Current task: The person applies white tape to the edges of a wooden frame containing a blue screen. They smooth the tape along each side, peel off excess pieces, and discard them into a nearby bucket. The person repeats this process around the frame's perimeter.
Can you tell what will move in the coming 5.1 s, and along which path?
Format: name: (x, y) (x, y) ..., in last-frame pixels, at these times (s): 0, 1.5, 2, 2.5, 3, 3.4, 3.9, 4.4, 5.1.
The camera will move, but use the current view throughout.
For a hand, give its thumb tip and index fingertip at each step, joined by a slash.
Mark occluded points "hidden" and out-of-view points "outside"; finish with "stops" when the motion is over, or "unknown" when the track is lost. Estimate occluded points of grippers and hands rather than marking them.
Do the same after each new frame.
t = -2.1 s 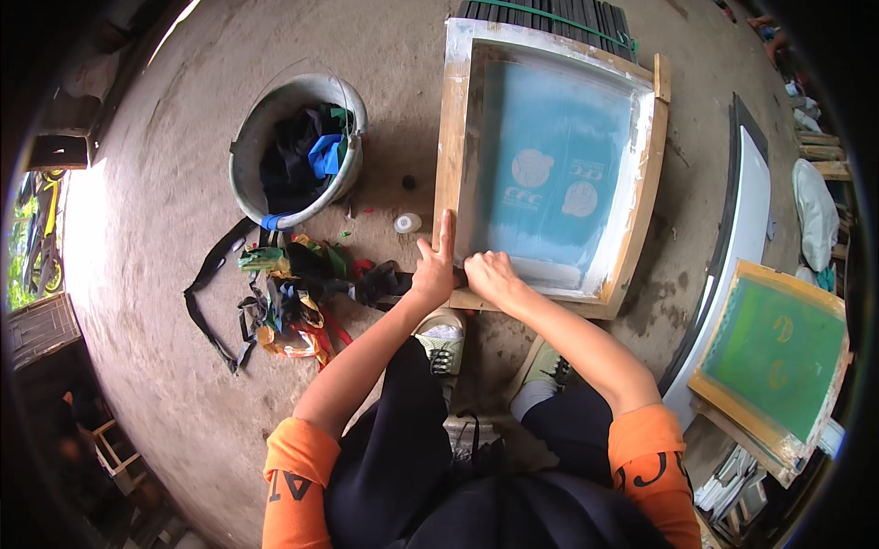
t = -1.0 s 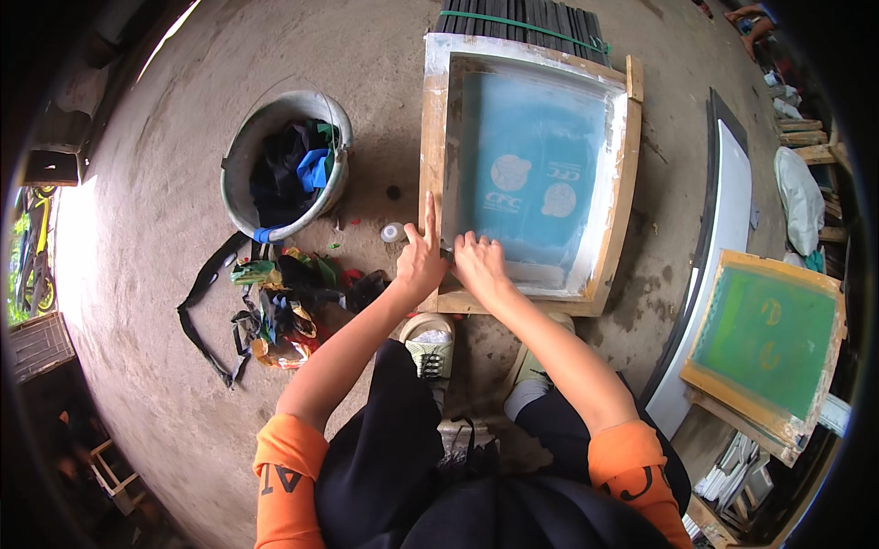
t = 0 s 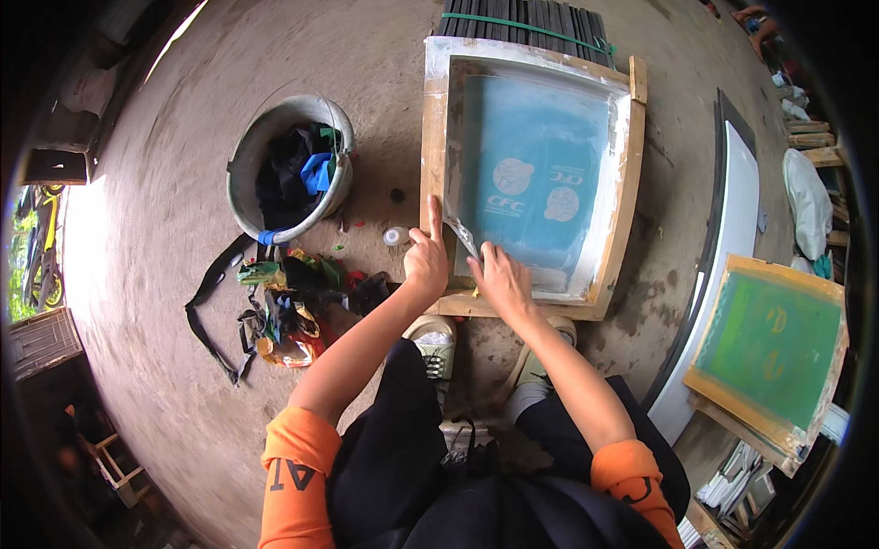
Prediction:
long crumpled white and brown tape strip: (466, 239) (472, 203) (469, 204) (469, 237) (497, 181) (481, 204) (478, 204) (620, 224) (549, 178)
left hand: (437, 262)/(431, 201) (426, 142)/(422, 160) (428, 144)/(426, 161) (437, 103)/(424, 127) (438, 102)/(430, 128) (432, 102)/(415, 112) (434, 53)/(419, 74) (430, 56)/(413, 75) (449, 128)/(439, 121)
right hand: (472, 263)/(485, 253) (470, 222)/(481, 233) (466, 216)/(483, 196) (461, 195)/(464, 201) (505, 178)/(513, 189) (467, 166)/(487, 153) (465, 141)/(466, 144) (617, 222)/(619, 232) (570, 143)/(562, 156)

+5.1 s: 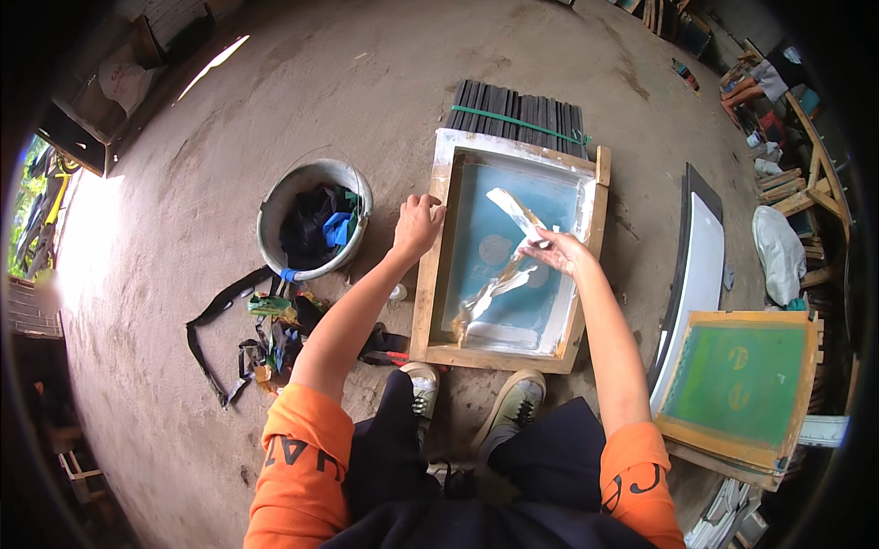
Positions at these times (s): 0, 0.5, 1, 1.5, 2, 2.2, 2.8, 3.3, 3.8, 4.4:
long crumpled white and brown tape strip: (519, 254) (498, 252) (504, 249) (550, 269) (557, 258) (552, 258) (561, 299) (721, 360) (753, 277) (612, 245)
left hand: (442, 210)/(434, 203) (437, 285)/(440, 261) (439, 269)/(429, 226) (431, 259)/(431, 225) (429, 256)/(430, 224) unknown
right hand: (537, 224)/(531, 235) (482, 293)/(498, 296) (453, 345)/(464, 348) (568, 329)/(575, 345) (582, 272)/(579, 272) (521, 349)/(531, 341) (535, 357)/(540, 359) (690, 257)/(699, 271) (764, 98)/(757, 131) (690, 143)/(716, 106)

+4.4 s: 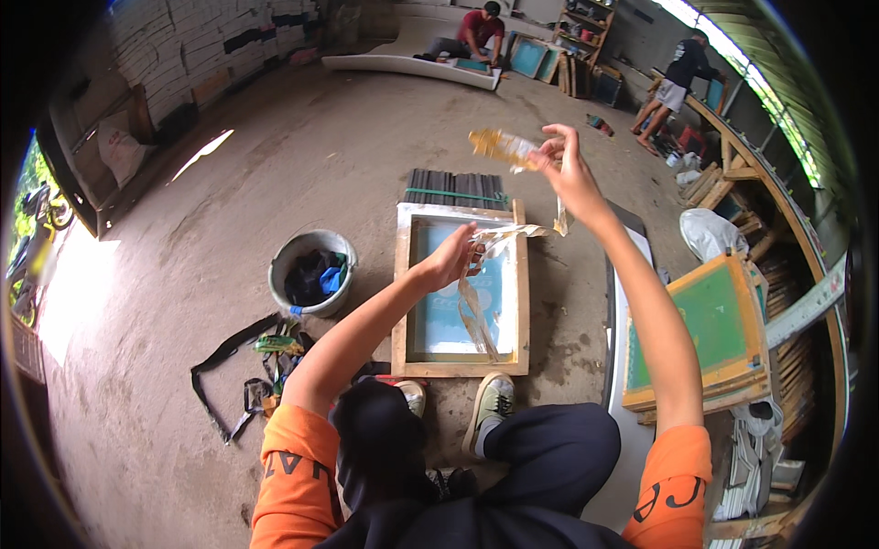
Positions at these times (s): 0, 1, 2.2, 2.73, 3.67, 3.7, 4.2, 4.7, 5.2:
long crumpled white and brown tape strip: (515, 231) (260, 363) (279, 335) (293, 334) stops
jagged white tape scrap: (477, 251) (477, 251) (477, 251) (477, 251) (477, 251) (477, 251) (477, 251) (476, 274) (476, 297)
short oblong white tape scrap: (500, 313) (500, 313) (500, 313) (500, 313) (499, 329) (498, 329) (415, 332) (371, 354) (371, 354)
left hand: (475, 224)/(489, 241) (276, 380)/(263, 354) (297, 345)/(293, 339) (365, 326)/(362, 316) (444, 326)/(446, 321) (444, 328)/(447, 323) (418, 316)/(413, 312) (347, 360)/(344, 344) (394, 318)/(389, 313)
right hand: (528, 155)/(546, 131) (304, 310)/(297, 298) (388, 287)/(378, 288) (516, 320)/(514, 315) (504, 334)/(503, 324) (505, 335)/(503, 327) (459, 301)/(459, 289) (472, 296)/(469, 277) (467, 297)/(466, 292)

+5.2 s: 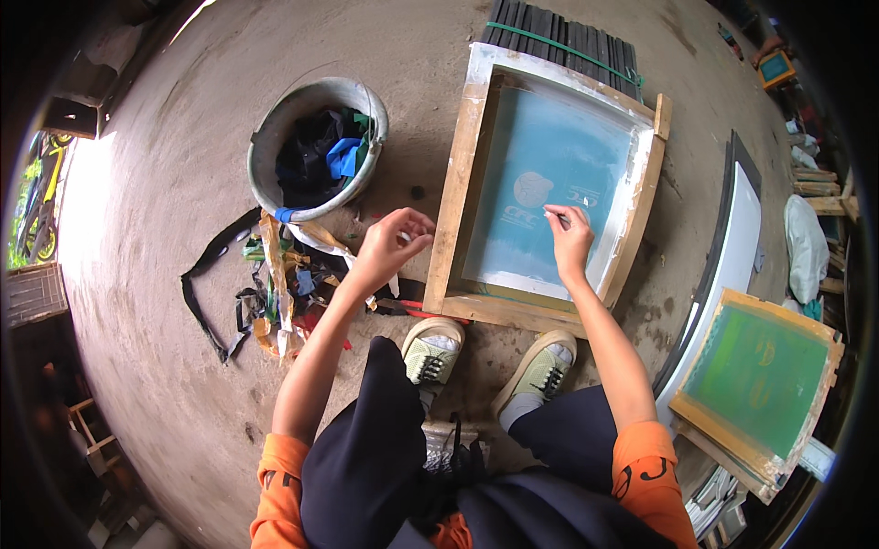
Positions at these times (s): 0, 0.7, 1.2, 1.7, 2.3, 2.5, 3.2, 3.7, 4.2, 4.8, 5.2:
jagged white tape scrap: (564, 221) (336, 252) hidden hidden hidden hidden hidden hidden hidden hidden hidden
left hand: (433, 241)/(428, 228) (344, 257)/(336, 232) (474, 201)/(486, 176) (455, 199)/(482, 173) stops
right hand: (550, 213)/(550, 205) (430, 255)/(425, 245) (598, 303)/(601, 295) (590, 311)/(588, 310) (581, 315)/(582, 310) (581, 298)/(580, 295) (585, 316)/(586, 313) (596, 296)/(595, 296) (581, 316)/(581, 311) stops

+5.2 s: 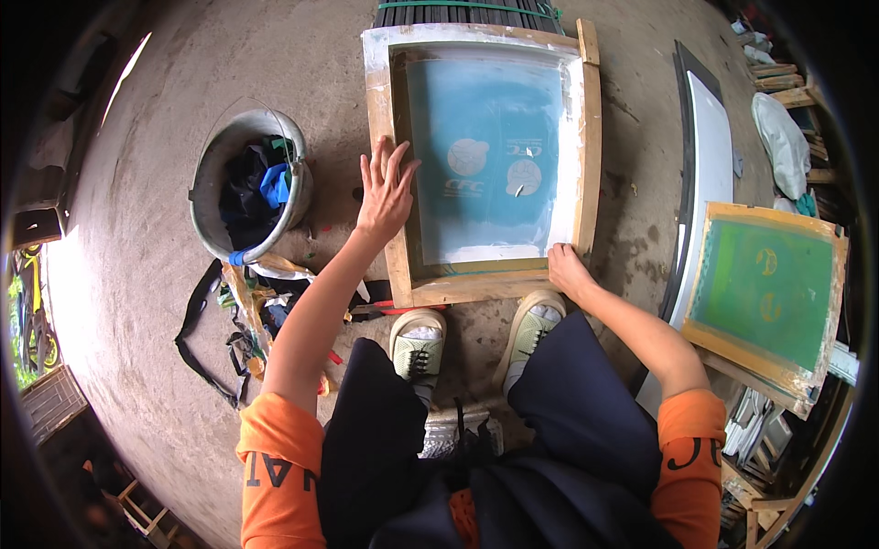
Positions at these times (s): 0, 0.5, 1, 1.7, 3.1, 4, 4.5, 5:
left hand: (402, 190)/(415, 160) (403, 188)/(420, 158) (554, 264)/(550, 257) (563, 269)/(557, 266) (565, 267)/(558, 264) (545, 270)/(540, 264) (420, 203)/(427, 194) (399, 145)/(369, 111)
right hand: (561, 270)/(563, 259) (564, 264)/(562, 257) (598, 242)/(596, 244) (586, 249)/(586, 251) (579, 256)/(585, 252) (563, 263)/(561, 257) (558, 253)/(560, 252) (567, 255)/(562, 248)

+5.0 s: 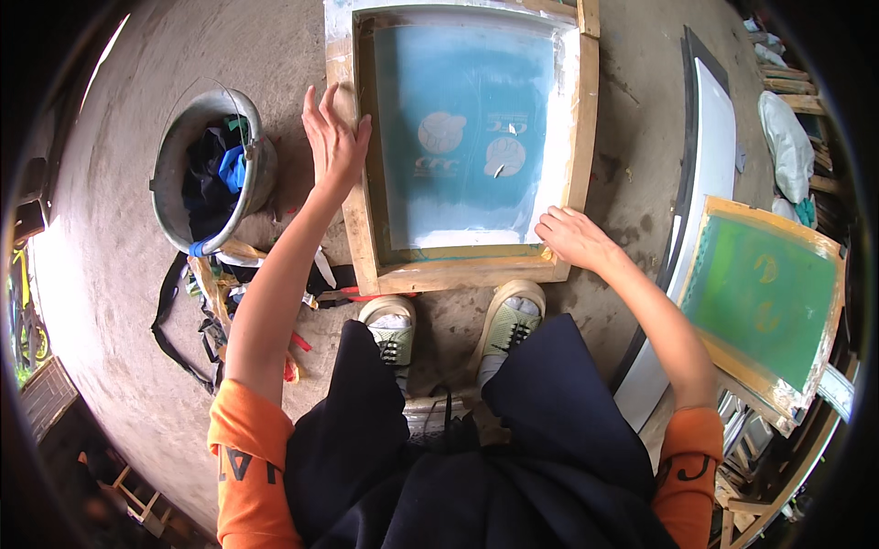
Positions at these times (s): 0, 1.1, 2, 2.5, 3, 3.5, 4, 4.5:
wide white and brown tape strip: (556, 165) (560, 178) (555, 201) (588, 157) (623, 107) (512, 172) stops
right hand: (551, 243)/(546, 235) (552, 252)/(553, 246) (556, 230)/(558, 227) (620, 157)/(627, 166) (668, 105)/(658, 112) (543, 237)/(545, 245) (543, 236)/(545, 231) (551, 217)/(561, 213)

